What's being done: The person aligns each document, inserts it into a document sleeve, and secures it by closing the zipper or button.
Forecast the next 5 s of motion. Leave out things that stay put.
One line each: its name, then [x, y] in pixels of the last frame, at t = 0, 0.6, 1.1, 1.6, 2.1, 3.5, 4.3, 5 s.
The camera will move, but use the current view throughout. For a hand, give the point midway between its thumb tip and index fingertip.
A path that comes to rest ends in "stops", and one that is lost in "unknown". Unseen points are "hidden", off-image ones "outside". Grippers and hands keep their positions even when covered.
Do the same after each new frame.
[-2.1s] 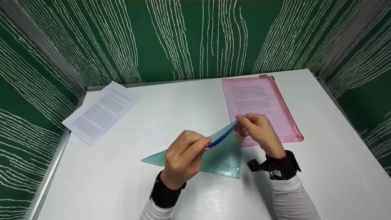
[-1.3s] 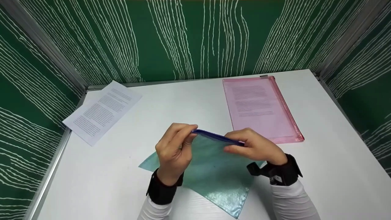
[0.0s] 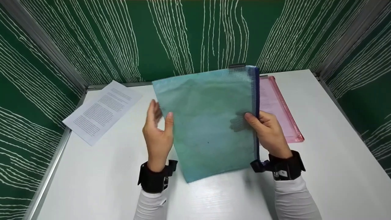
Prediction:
teal mesh zipper sleeve: [209, 123] [221, 106] [207, 108] [183, 131] [181, 134] [177, 131] stops
printed white paper document: [102, 112] [102, 112] [102, 112] [102, 112] [102, 112] [100, 111] [109, 122] [116, 132]
left hand: [170, 106] [190, 112] [181, 110] [169, 111] [167, 119] [111, 130] [130, 141] [141, 144]
right hand: [253, 117] [258, 105] [245, 110] [231, 116] [222, 127] [211, 139] [183, 145] [178, 150]

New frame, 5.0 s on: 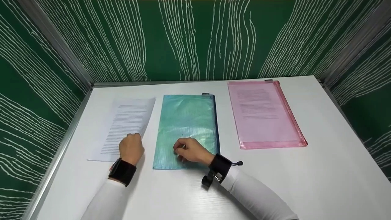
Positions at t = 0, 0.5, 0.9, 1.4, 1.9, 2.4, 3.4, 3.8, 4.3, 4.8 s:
printed white paper document: [124, 128] [143, 137] [167, 144] [186, 139] [206, 126] [213, 117] [222, 114] [241, 109] [260, 98] [264, 100]
left hand: [145, 142] [165, 151] [189, 159] [215, 167] [204, 130] [190, 119] [195, 117] [196, 122] [226, 149] [218, 147]
right hand: [183, 149] [182, 137] [193, 137] [216, 137] [238, 121] [250, 116] [256, 117] [273, 112] [286, 107] [288, 109]

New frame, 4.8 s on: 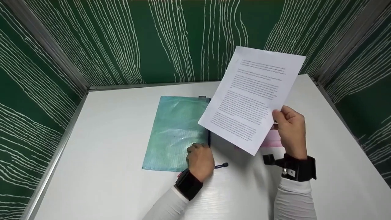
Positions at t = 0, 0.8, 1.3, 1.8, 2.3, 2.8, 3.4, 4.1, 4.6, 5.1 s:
teal mesh zipper sleeve: [178, 132] [167, 128] [166, 128] [169, 129] [171, 129] [171, 125] [174, 125] [176, 123] [171, 122] [174, 125]
printed white paper document: [252, 99] [244, 107] [248, 108] [248, 111] [248, 111] [250, 113] [251, 118] [253, 123] [249, 127] [244, 128]
left hand: [212, 148] [189, 147] [185, 147] [187, 151] [193, 153] [189, 142] [191, 134] [188, 132] [190, 132] [194, 138]
right hand: [279, 107] [278, 110] [282, 110] [282, 112] [283, 113] [285, 113] [286, 115] [287, 117] [280, 118] [276, 118]

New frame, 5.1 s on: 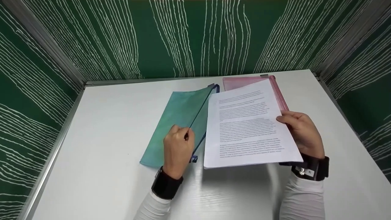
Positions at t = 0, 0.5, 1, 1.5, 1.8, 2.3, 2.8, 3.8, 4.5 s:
printed white paper document: [247, 125] [246, 121] [239, 119] [238, 119] [237, 119] [234, 120] [232, 120] [221, 122] [217, 124]
left hand: [196, 135] [202, 137] [204, 136] [204, 133] [204, 139] [202, 143] [205, 134] [203, 134] [208, 134]
right hand: [280, 115] [279, 114] [271, 114] [272, 113] [272, 112] [268, 112] [265, 111] [250, 116] [246, 117]

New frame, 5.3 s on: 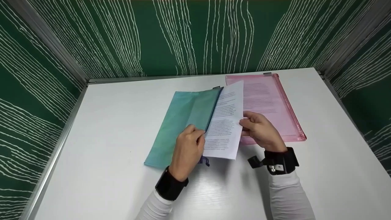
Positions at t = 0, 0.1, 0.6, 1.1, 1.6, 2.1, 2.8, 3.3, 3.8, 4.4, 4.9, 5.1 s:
teal mesh zipper sleeve: [183, 125] [183, 125] [184, 126] [183, 127] [183, 126] [180, 125] [190, 124] [194, 124] [196, 126] [199, 126] stops
printed white paper document: [215, 122] [214, 122] [211, 123] [207, 123] [204, 124] [204, 124] [206, 123] [205, 124] [203, 125] stops
left hand: [212, 132] [212, 132] [213, 131] [214, 131] [211, 137] [210, 137] [216, 139] [218, 138] [220, 138] stops
right hand: [244, 117] [243, 117] [239, 118] [236, 120] [235, 120] [234, 121] [236, 121] [238, 124] [236, 124] [236, 119] stops

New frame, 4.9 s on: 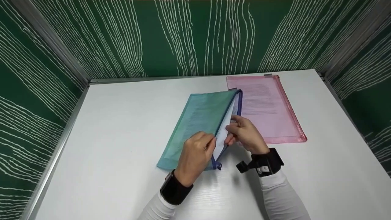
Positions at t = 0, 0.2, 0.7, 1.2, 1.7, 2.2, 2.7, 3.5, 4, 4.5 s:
teal mesh zipper sleeve: [199, 128] [200, 129] [202, 128] [204, 128] [208, 123] [212, 121] [212, 124] stops
printed white paper document: [203, 126] [204, 128] [206, 127] [208, 127] [210, 123] [212, 122] [212, 124] stops
left hand: [224, 139] [222, 137] [214, 131] [216, 133] [216, 142] [212, 132] [215, 132] [217, 134] [217, 136] [219, 138]
right hand: [236, 120] [234, 122] [232, 133] [235, 129] [239, 119] [239, 120] [233, 131] [220, 142] [224, 134] [222, 136]

